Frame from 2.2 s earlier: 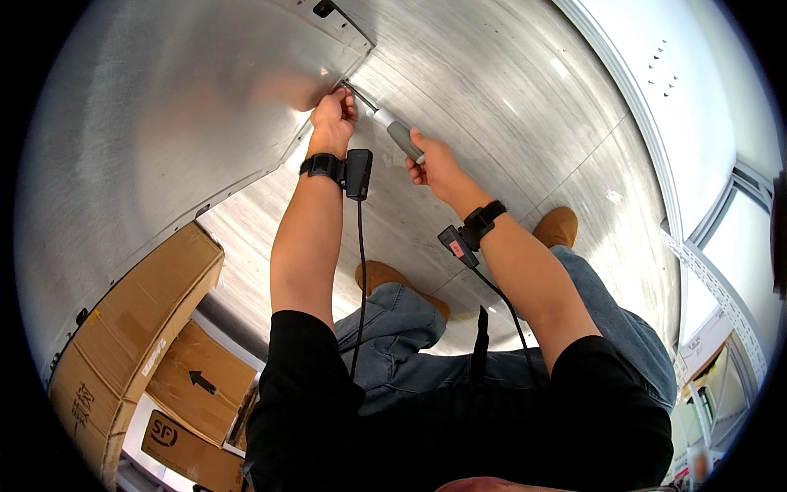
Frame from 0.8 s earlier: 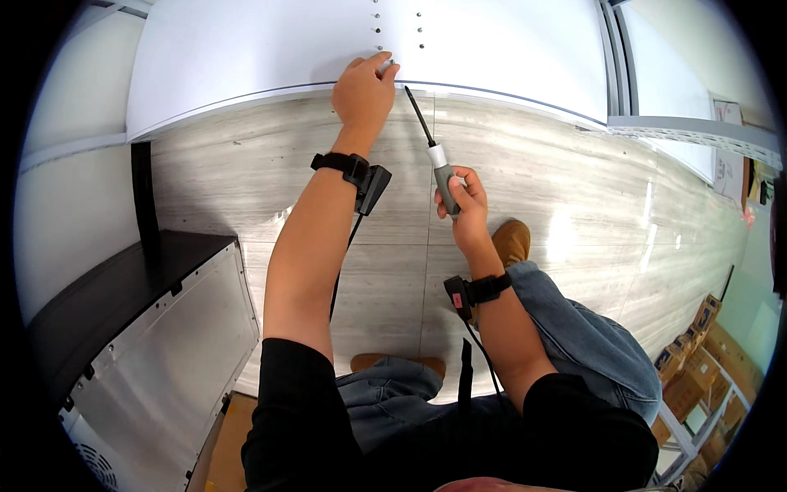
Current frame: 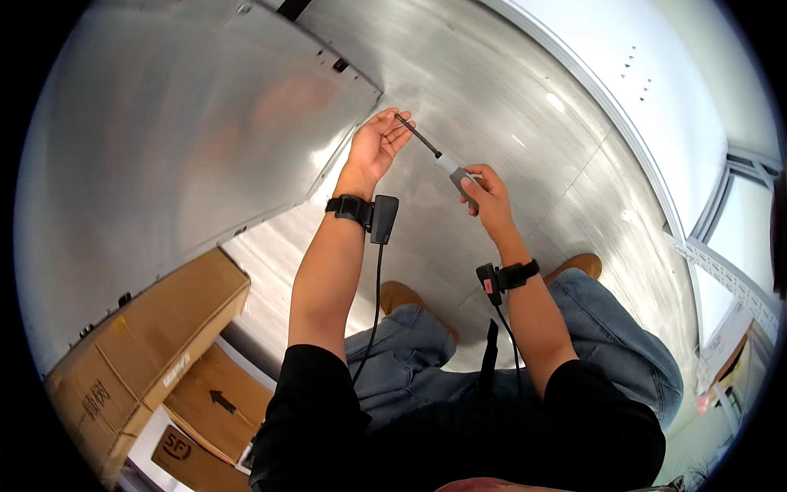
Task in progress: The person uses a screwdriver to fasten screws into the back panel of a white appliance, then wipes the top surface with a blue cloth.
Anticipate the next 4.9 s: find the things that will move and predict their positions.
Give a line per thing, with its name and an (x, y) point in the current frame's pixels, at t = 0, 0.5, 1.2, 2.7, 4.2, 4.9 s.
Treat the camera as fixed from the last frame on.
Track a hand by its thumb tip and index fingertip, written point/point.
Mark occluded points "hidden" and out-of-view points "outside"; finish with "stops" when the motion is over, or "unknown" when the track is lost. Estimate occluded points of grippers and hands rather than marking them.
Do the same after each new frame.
gray-handled screwdriver: (451, 169) (406, 198) (374, 210) (369, 205) stops
small metal screw: (395, 114) (356, 178) (328, 172) stops
left hand: (391, 112)/(399, 111) (351, 177)/(359, 173) (332, 175)/(335, 175) (325, 172)/(335, 169) stops
right hand: (465, 178)/(464, 174) (420, 207)/(426, 198) (383, 220)/(387, 216) (378, 218)/(388, 216) (389, 208)/(391, 219) (391, 207)/(386, 225)

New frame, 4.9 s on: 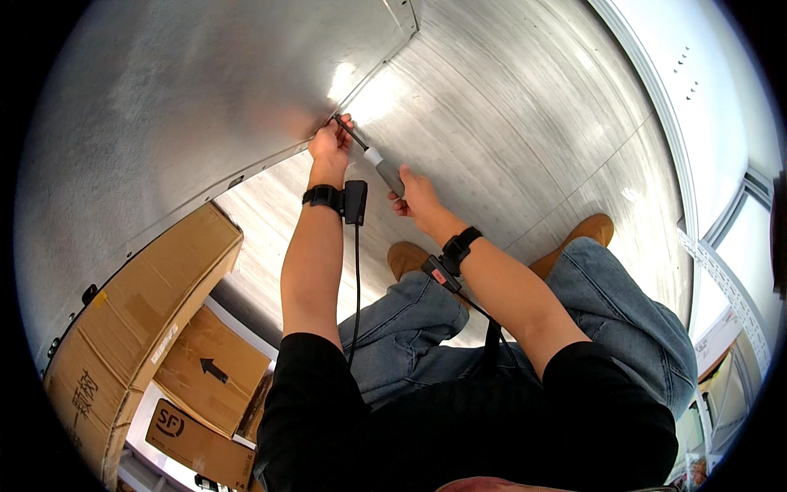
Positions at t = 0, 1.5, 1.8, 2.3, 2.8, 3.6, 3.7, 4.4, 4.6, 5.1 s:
gray-handled screwdriver: (375, 157) (393, 153) (404, 147) (580, 22) (726, 126) (709, 115) (709, 113) (749, 236) (741, 348) hidden
small metal screw: hidden hidden hidden hidden (706, 62) (678, 44) (680, 43) (712, 298) (617, 477) hidden
left hand: (331, 121)/(340, 116) (335, 120)/(342, 116) (339, 118)/(348, 115) outside/(488, 6) (691, 57)/(685, 59) (666, 34)/(661, 32) (668, 32)/(663, 32) (641, 191)/(665, 189) (581, 402)/(615, 374) outside
right hand: (401, 164)/(393, 184) (406, 169)/(409, 176) (424, 158)/(428, 168) (631, 27)/(616, 33) (742, 148)/(730, 140) (721, 139)/(712, 129) (721, 136)/(712, 126) unknown

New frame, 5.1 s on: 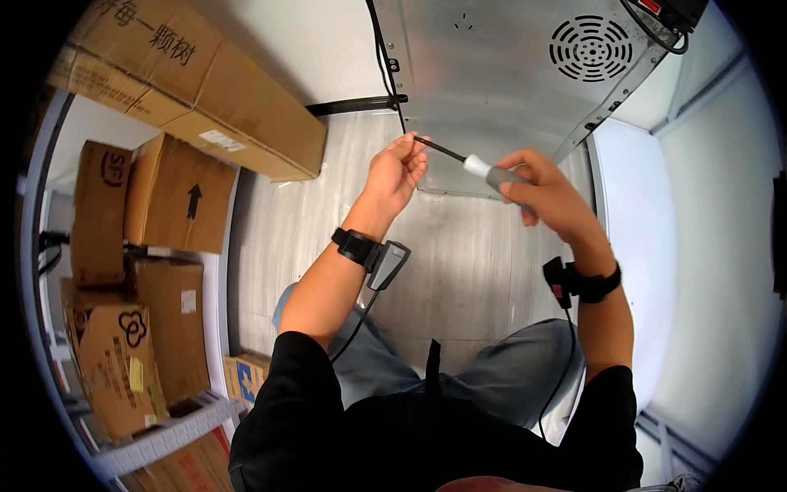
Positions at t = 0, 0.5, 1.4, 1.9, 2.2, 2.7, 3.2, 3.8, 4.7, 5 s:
gray-handled screwdriver: (478, 167) (422, 191) (414, 185) (411, 183) (414, 181) (416, 182) (421, 179) (444, 182) (646, 331) (618, 350)
small metal screw: (414, 138) (412, 126) (414, 118) (414, 117) (416, 116) (416, 115) (416, 115) hidden hidden hidden
left hand: (408, 137)/(417, 138) (408, 126)/(418, 129) (410, 122)/(419, 126) (418, 131)/(422, 132) (415, 129)/(426, 132) (422, 130)/(422, 138) (415, 121)/(435, 125) (425, 121)/(446, 125) (633, 306)/(631, 306) (619, 315)/(619, 310)
right hand: (504, 186)/(504, 174) (419, 221)/(434, 208) (406, 212)/(422, 202) (398, 217)/(410, 209) (411, 210)/(409, 212) (413, 213)/(416, 213) (433, 203)/(413, 216) (462, 203)/(444, 222) (646, 349)/(640, 343) (617, 366)/(612, 360)

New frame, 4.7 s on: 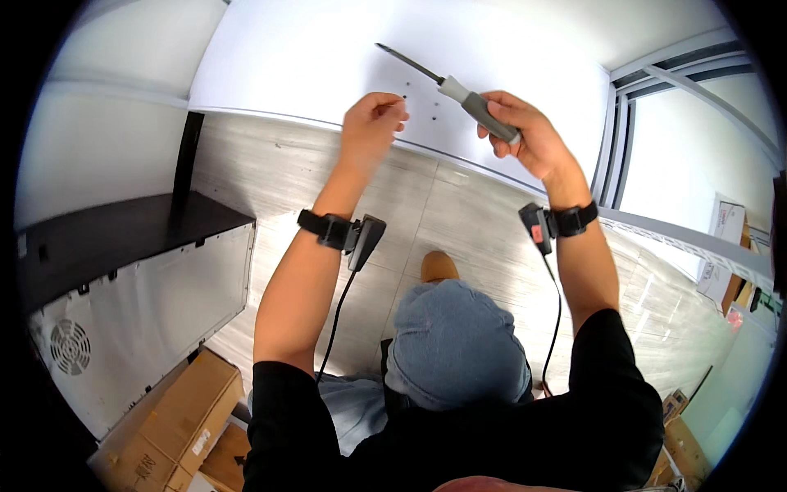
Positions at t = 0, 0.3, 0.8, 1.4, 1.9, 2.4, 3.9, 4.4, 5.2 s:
gray-handled screwdriver: (455, 90) (488, 121) (487, 124) (326, 195) (273, 227) (250, 218) (264, 249) stops
small metal screw: hidden hidden (436, 86) (266, 215) (246, 252) (241, 231) (211, 221) (201, 220) (201, 222)
left hand: (399, 104)/(402, 101) (436, 95)/(430, 90) (434, 87)/(429, 90) (260, 221)/(267, 214) (242, 256)/(247, 251) (236, 234)/(243, 229) (209, 224)/(215, 215) stops
right hand: (492, 101)/(476, 105) (512, 135)/(501, 135) (510, 136)/(501, 134) (342, 185)/(341, 182) (285, 220)/(287, 211) (262, 209)/(265, 194) (282, 266)/(287, 250) (277, 271)/(281, 253) (273, 261)/(282, 251)

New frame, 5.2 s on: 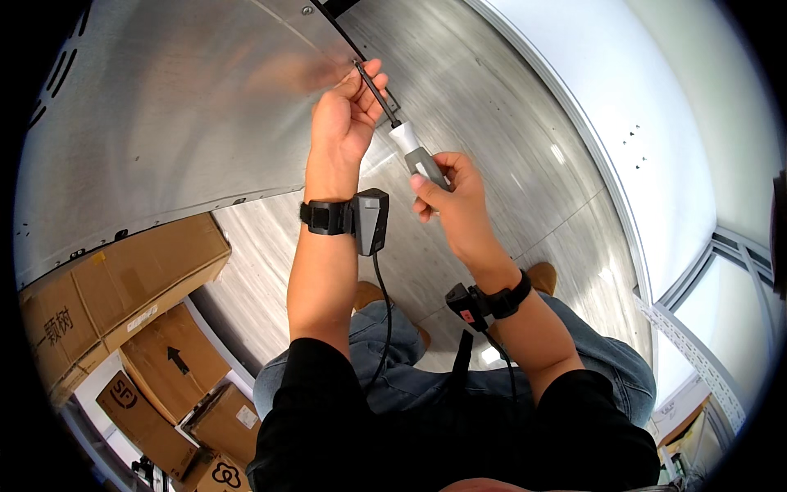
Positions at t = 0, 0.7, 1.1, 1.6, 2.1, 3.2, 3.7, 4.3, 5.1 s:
gray-handled screwdriver: (406, 138) (405, 136) (402, 137) (411, 133) (487, 144) (634, 229) (567, 173) (487, 160) (457, 164)
small metal screw: (644, 159) (644, 159) (644, 159) (644, 159) (644, 159) (678, 182) (626, 126) (463, 106) (419, 125)
left hand: (352, 75)/(365, 66) (352, 71)/(370, 67) (350, 72)/(368, 67) (348, 66)/(362, 65) (427, 76)/(428, 71) (632, 151)/(630, 145) (537, 96)/(540, 102) (422, 99)/(428, 99) (395, 116)/(400, 113)
right hand: (426, 164)/(427, 158) (433, 155)/(422, 171) (441, 152)/(421, 179) (454, 153)/(422, 176) (522, 167)/(500, 186) (628, 247)/(619, 249) (569, 199)/(572, 186) (501, 186)/(503, 169) (475, 188)/(475, 167)

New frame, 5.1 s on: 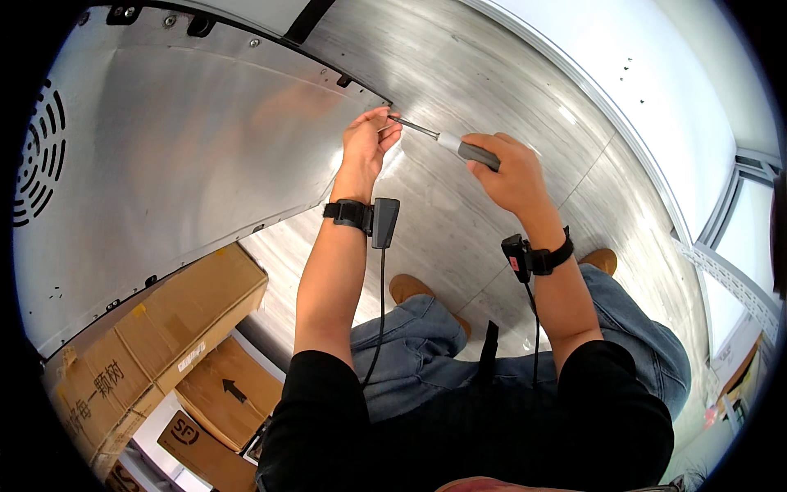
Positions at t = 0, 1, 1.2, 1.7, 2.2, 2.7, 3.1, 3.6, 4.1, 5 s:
gray-handled screwdriver: (450, 143) (417, 143) (419, 138) (415, 136) (414, 132) (414, 131) (414, 130) (415, 131) (466, 135) (631, 185)
small metal screw: (389, 116) (369, 94) (365, 91) (366, 90) (365, 90) (365, 90) (365, 91) (366, 91) hidden hidden
left hand: (382, 113)/(387, 108) (363, 97)/(370, 93) (362, 95)/(371, 93) (359, 94)/(370, 92) (358, 95)/(372, 90) (359, 94)/(370, 91) (358, 95)/(368, 91) (359, 95)/(369, 90) (405, 82)/(412, 81) (634, 104)/(629, 95)
right hand: (474, 162)/(469, 141) (431, 168)/(437, 156) (431, 163)/(438, 150) (431, 157)/(441, 141) (442, 148)/(444, 144) (444, 142)/(444, 148) (458, 137)/(451, 145) (446, 140)/(443, 154) (496, 151)/(488, 157) (629, 202)/(627, 198)

